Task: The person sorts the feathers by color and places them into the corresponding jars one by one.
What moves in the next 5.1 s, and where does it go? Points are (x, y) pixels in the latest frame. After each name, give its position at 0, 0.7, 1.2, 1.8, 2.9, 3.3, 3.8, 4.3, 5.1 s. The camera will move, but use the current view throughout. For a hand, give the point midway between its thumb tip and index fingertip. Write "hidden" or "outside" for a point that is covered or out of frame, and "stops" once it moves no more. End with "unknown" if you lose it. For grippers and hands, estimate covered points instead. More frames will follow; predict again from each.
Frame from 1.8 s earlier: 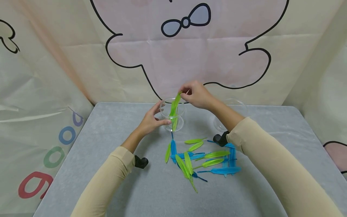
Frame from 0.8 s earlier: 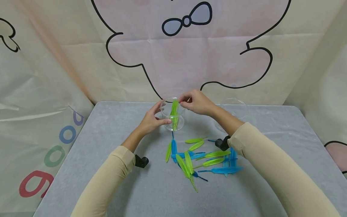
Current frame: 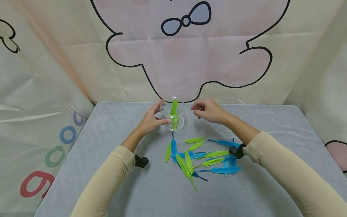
small green feather: (194, 140) (194, 140) (194, 140) (194, 140) (194, 137) (192, 135) (191, 133) (189, 127) (186, 113)
right hand: (195, 111) (199, 126) (204, 135) (206, 139) (206, 139) (205, 137) (204, 134) (203, 128) (201, 112)

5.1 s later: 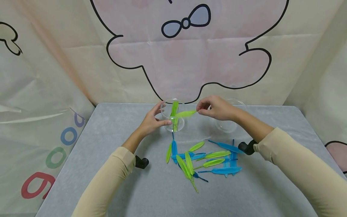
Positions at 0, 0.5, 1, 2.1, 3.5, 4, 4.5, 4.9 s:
small green feather: (186, 114) (181, 106) (175, 106) (174, 116) hidden hidden hidden hidden
right hand: (201, 113) (195, 104) (187, 103) (178, 109) (202, 132) (203, 143) stops

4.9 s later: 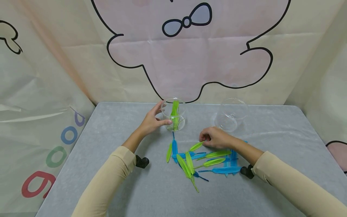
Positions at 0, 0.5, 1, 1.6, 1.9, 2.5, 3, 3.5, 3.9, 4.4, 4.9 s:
small green feather: (197, 146) (197, 147) (196, 141) (195, 128) (195, 121) (192, 107) (188, 101) (179, 106) (176, 111) (176, 120) (174, 124)
right hand: (205, 144) (205, 143) (204, 136) (204, 124) (203, 116) (202, 101) (196, 96) (187, 101) (183, 105) (182, 108) (190, 114)

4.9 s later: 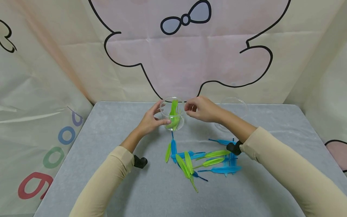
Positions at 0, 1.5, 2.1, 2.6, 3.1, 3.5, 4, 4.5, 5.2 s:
green feather: (216, 154) (216, 154) (216, 155) (215, 155) (214, 155) (212, 154) (210, 143) (205, 134) (199, 115)
right hand: (189, 113) (223, 152) (225, 154) (226, 155) (226, 155) (224, 153) (222, 143) (217, 135) (210, 114)

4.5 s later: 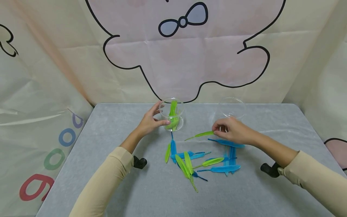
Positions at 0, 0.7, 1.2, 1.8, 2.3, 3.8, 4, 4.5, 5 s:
green feather: (204, 134) (198, 116) (194, 106) (185, 100) (178, 105) (177, 117) stops
right hand: (216, 134) (209, 114) (205, 102) (194, 96) (187, 102) (190, 109) (199, 116) (212, 138) (219, 155)

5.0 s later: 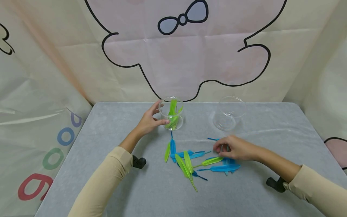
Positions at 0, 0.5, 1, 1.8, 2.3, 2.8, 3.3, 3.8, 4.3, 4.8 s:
green feather: (211, 161) (212, 160) (211, 160) (207, 158) (202, 149) (198, 140) (194, 128) (193, 112) (191, 100) (182, 99)
right hand: (219, 154) (221, 160) (221, 159) (218, 153) (213, 144) (208, 134) (203, 122) (203, 105) (202, 92) (192, 93)

